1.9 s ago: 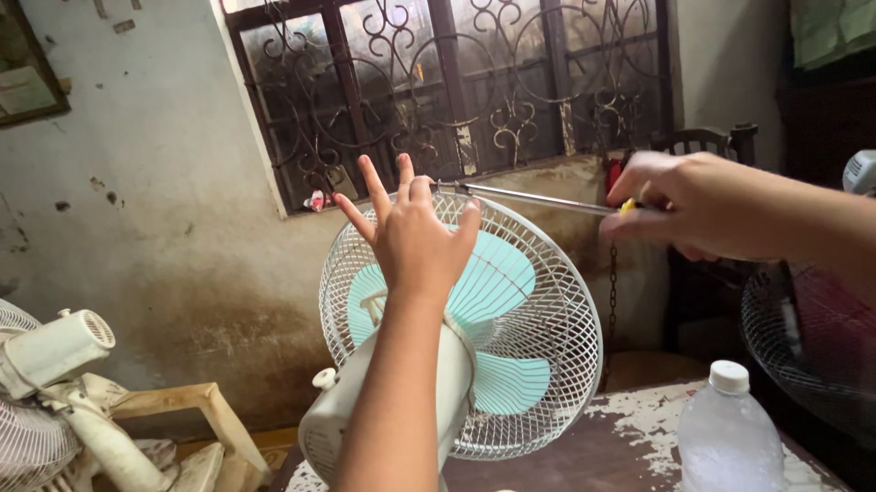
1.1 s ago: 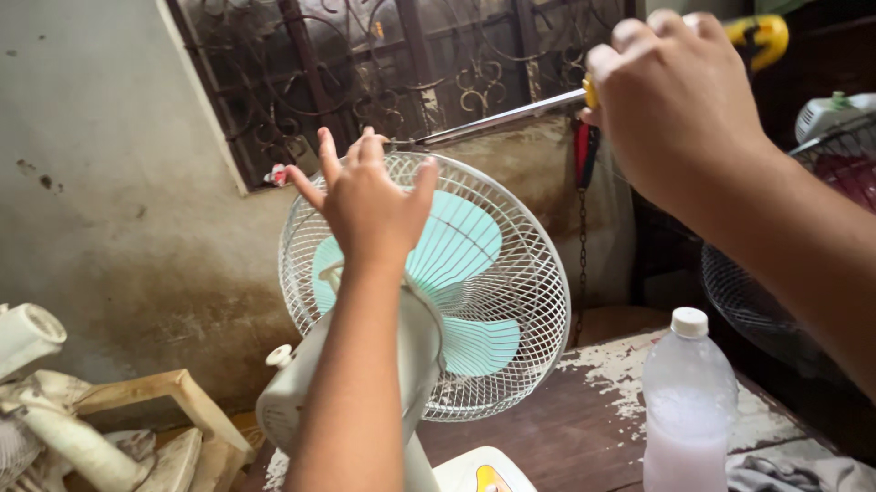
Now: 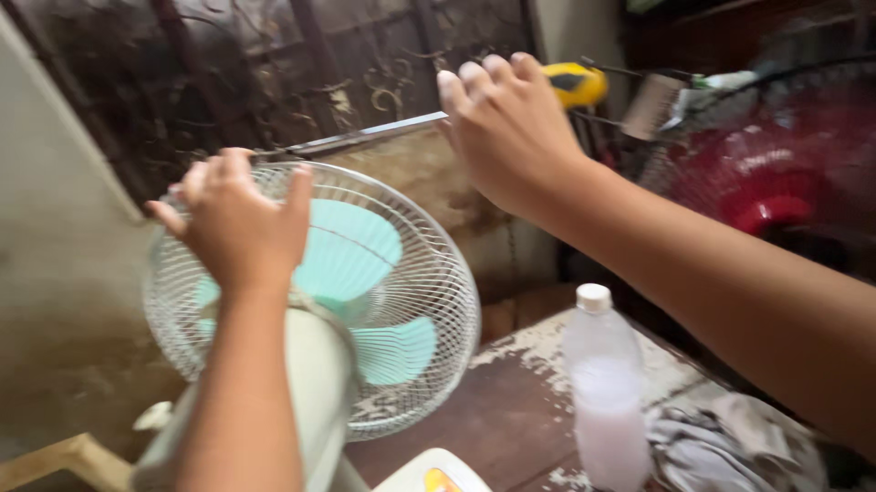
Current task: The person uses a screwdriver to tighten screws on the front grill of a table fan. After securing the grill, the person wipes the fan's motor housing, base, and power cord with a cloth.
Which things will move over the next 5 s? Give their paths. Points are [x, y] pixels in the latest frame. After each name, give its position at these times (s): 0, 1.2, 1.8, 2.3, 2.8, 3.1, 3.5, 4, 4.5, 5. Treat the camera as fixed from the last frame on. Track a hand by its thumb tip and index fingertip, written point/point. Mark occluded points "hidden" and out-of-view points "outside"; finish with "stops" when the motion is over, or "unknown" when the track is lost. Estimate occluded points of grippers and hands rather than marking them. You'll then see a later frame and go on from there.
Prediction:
white table fan with mint-green blades: [301, 325] [308, 337] [312, 338] [307, 339] [305, 340] [308, 345] [305, 342] [306, 345] [303, 341] [314, 347]
yellow and black screwdriver: [452, 115] [455, 148] [467, 172] [468, 162] [442, 126] [451, 174] [463, 174] [464, 162] [520, 223] [489, 271]
left hand: [305, 171]/[248, 157] [304, 186]/[250, 163] [306, 187]/[254, 164] [306, 186]/[269, 162] [302, 183]/[263, 162] [301, 189]/[270, 169] [300, 190]/[268, 160] [292, 185]/[288, 165] [279, 189]/[275, 164] [286, 195]/[286, 170]
right hand: [445, 119]/[448, 73] [421, 163]/[473, 155] [412, 170]/[457, 209] [454, 189]/[460, 153] [405, 139]/[443, 127] [407, 185]/[469, 201] [392, 174]/[455, 214] [441, 190]/[473, 156] [495, 229]/[496, 208] [481, 291]/[485, 235]

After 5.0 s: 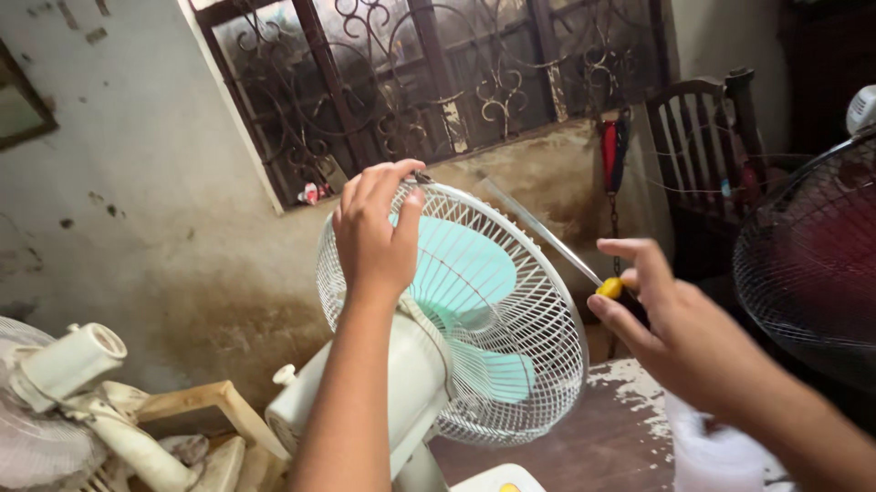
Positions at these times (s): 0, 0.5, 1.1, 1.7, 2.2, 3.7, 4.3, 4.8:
yellow and black screwdriver: [610, 288] [617, 204] [615, 206] [612, 208] [612, 150] [590, 192] [591, 161] [564, 175]
right hand: [599, 308]/[609, 249] [617, 237]/[635, 196] [624, 239]/[635, 197] [625, 241]/[633, 194] [620, 176]/[644, 135] [549, 201]/[616, 222] [570, 175]/[572, 160] [516, 183]/[585, 212]

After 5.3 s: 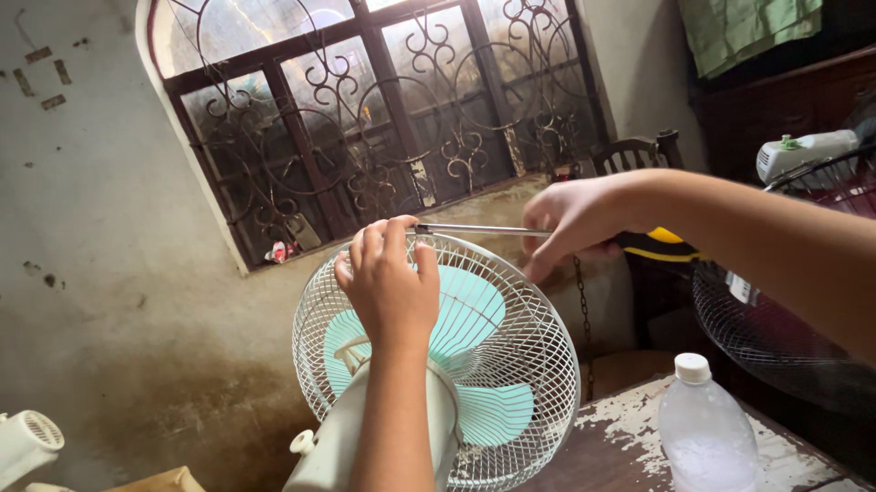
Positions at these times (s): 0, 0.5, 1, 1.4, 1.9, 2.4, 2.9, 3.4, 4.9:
white table fan with mint-green blades: [430, 380] [434, 378] [424, 383] [423, 380] [456, 378] [438, 378] [437, 370] [414, 376] [413, 381]
yellow and black screwdriver: [582, 236] [578, 218] [571, 230] [581, 244] [646, 436] outside outside outside outside
left hand: [419, 244]/[411, 223] [419, 243]/[393, 210] [414, 246]/[397, 219] [414, 245]/[399, 218] [524, 380]/[473, 333] outside outside [437, 488]/[402, 462] outside
right hand: [532, 268]/[546, 257] [562, 227]/[518, 191] [518, 237]/[544, 267] [524, 242]/[548, 279] [619, 425]/[607, 382] outside outside outside [501, 485]/[520, 446]

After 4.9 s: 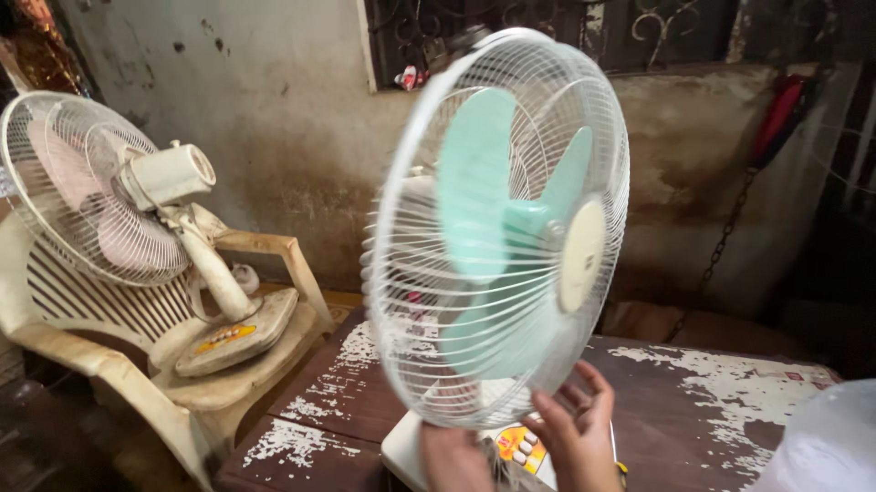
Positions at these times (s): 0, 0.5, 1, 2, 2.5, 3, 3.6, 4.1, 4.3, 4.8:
white table fan with mint-green blades: [493, 253] [478, 261] [478, 262] [504, 279] [521, 281] [545, 275] [543, 275] [542, 280] [549, 275] [545, 284]
left hand: [427, 406]/[441, 375] [346, 390]/[363, 359] [342, 387]/[357, 368] [449, 163]/[383, 85] [475, 192]/[390, 96] [425, 152]/[383, 112] [393, 141]/[396, 131] [394, 155]/[401, 141] [382, 163]/[406, 147] [391, 163]/[403, 143]
right hand: [545, 391]/[580, 367] [574, 412]/[570, 390] [554, 395]/[553, 369] [663, 240]/[666, 209] [576, 204]/[621, 107] [531, 208]/[552, 72] [510, 190]/[525, 77] [497, 230]/[518, 94] [468, 404]/[470, 282] [483, 434]/[471, 279]

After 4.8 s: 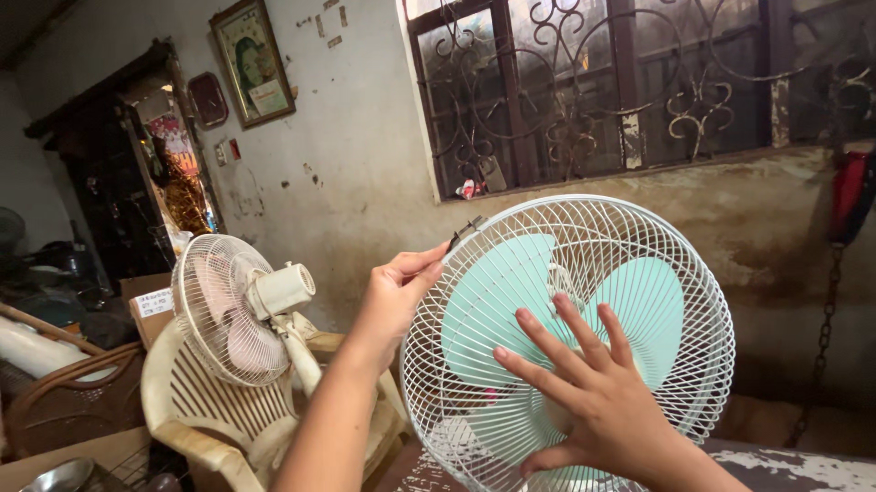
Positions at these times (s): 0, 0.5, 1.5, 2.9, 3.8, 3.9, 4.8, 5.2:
white table fan with mint-green blades: [564, 355] [557, 351] [562, 351] [561, 347] [547, 308] stops
yellow and black screwdriver: outside outside outside [819, 402] [728, 215] [715, 213] [696, 209] [696, 212]
left hand: [441, 264]/[450, 248] [436, 258]/[443, 238] [437, 263]/[447, 241] [554, 264]/[561, 225] [539, 201]/[543, 164] [548, 186]/[555, 156] [554, 174]/[559, 179] [555, 175]/[560, 181]
right hand: [520, 485]/[498, 351] [613, 453]/[717, 418] [678, 460]/[665, 433] [854, 437]/[835, 390] [761, 252]/[774, 226] [767, 256]/[784, 226] [741, 254]/[752, 221] [748, 259]/[758, 220]

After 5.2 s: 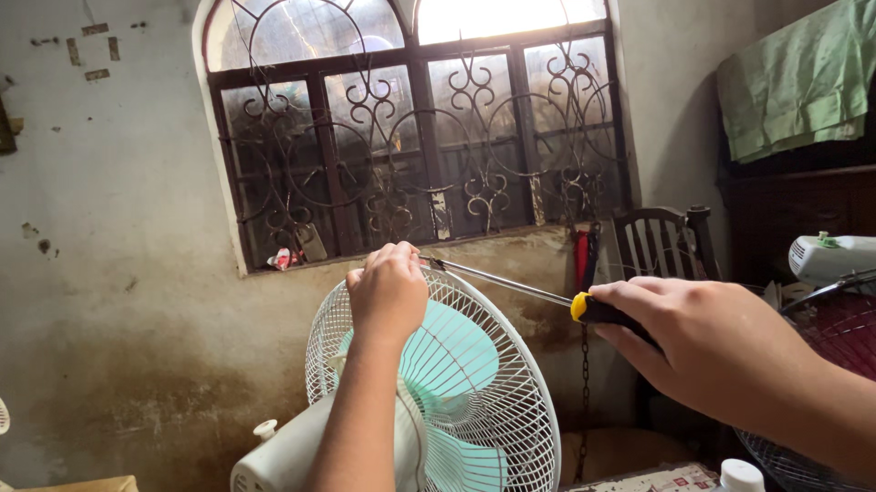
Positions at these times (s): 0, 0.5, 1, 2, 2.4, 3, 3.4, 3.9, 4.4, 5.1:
white table fan with mint-green blades: [418, 396] [416, 394] [413, 397] [422, 400] [425, 397] [425, 393] [425, 399] [449, 407] [458, 431] [450, 431]
yellow and black screwdriver: [580, 306] [574, 299] [576, 301] [592, 313] [593, 291] [589, 303] [565, 330] [641, 438] [598, 321] [624, 291]
left hand: [413, 256]/[416, 261] [411, 257]/[416, 261] [408, 257]/[413, 262] [420, 261]/[425, 256] [413, 250]/[419, 252] [412, 257]/[423, 252] [411, 262]/[422, 246] [435, 312]/[409, 272] [474, 354]/[444, 329] [482, 267]/[482, 246]
right hand: [606, 337]/[600, 298] [619, 344]/[595, 289] [590, 343]/[599, 311] [591, 319]/[597, 341] [629, 308]/[617, 279] [584, 309]/[599, 340] [575, 317]/[569, 358] [652, 430]/[610, 469] [597, 357]/[595, 317] [654, 341]/[675, 278]

